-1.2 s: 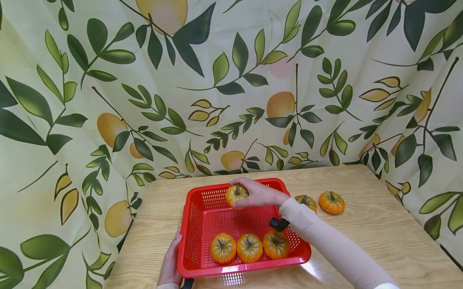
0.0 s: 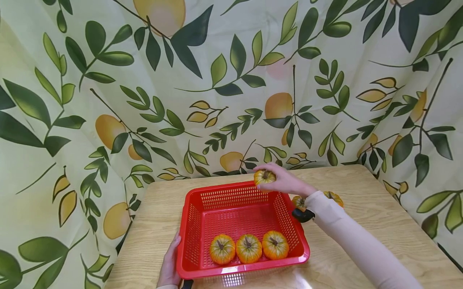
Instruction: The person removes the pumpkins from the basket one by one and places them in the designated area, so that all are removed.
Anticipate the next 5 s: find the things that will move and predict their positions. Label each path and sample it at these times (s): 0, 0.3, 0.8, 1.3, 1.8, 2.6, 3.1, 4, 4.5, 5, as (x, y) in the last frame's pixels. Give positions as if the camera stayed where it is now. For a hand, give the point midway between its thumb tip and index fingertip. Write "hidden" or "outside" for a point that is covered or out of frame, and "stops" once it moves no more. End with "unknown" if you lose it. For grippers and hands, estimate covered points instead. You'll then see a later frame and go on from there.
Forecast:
small orange pumpkin: (265, 180) (273, 176) (285, 173) (303, 168) (313, 168) (333, 169) (342, 172) (349, 178) (352, 182) (353, 186)
right hand: (258, 180) (267, 175) (279, 171) (297, 165) (308, 162) (329, 162) (339, 163) (347, 170) (350, 173) (352, 178)

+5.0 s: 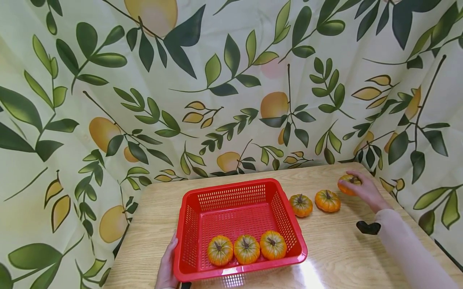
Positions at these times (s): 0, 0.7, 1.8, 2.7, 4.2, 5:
small orange pumpkin: (350, 185) (351, 191) (349, 194) stops
right hand: (348, 176) (350, 183) (355, 187) (357, 187) (354, 164) (334, 161)

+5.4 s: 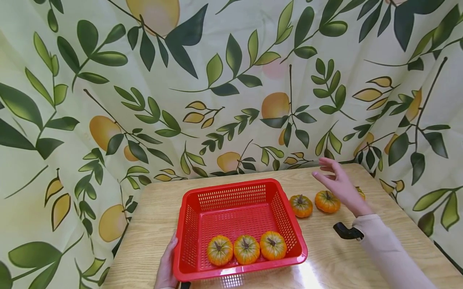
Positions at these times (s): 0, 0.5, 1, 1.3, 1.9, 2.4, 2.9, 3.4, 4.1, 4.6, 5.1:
right hand: (322, 166) (310, 171) (300, 178) (293, 182) (281, 190) (274, 197) (270, 207) (268, 216) (255, 227) (254, 237) (262, 246)

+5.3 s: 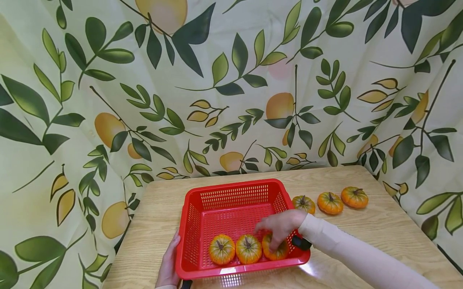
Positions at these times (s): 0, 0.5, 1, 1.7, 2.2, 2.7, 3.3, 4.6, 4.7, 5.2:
small orange pumpkin: (276, 246) (274, 246) (274, 246) (274, 245) (269, 237) (269, 228) (273, 222) (304, 214) (307, 213) (320, 214)
right hand: (265, 247) (269, 247) (269, 246) (267, 245) (261, 237) (262, 228) (266, 217) (302, 203) (306, 202) (320, 203)

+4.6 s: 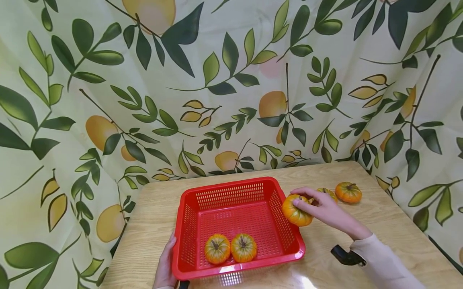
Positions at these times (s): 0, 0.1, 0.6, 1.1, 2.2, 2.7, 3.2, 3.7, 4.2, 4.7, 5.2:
small orange pumpkin: (297, 210) (301, 210) (314, 211) (316, 216) (312, 226) (311, 228) (314, 233) stops
right hand: (296, 200) (299, 199) (313, 199) (316, 205) (313, 216) (311, 219) (313, 224) (313, 225) (314, 224) (315, 207) (303, 195)

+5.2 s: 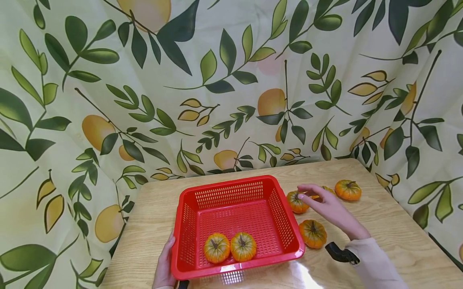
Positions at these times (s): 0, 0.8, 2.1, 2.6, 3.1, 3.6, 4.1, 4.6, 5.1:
right hand: (302, 193) (272, 192) (229, 217) (227, 229) (231, 241) (234, 246) stops

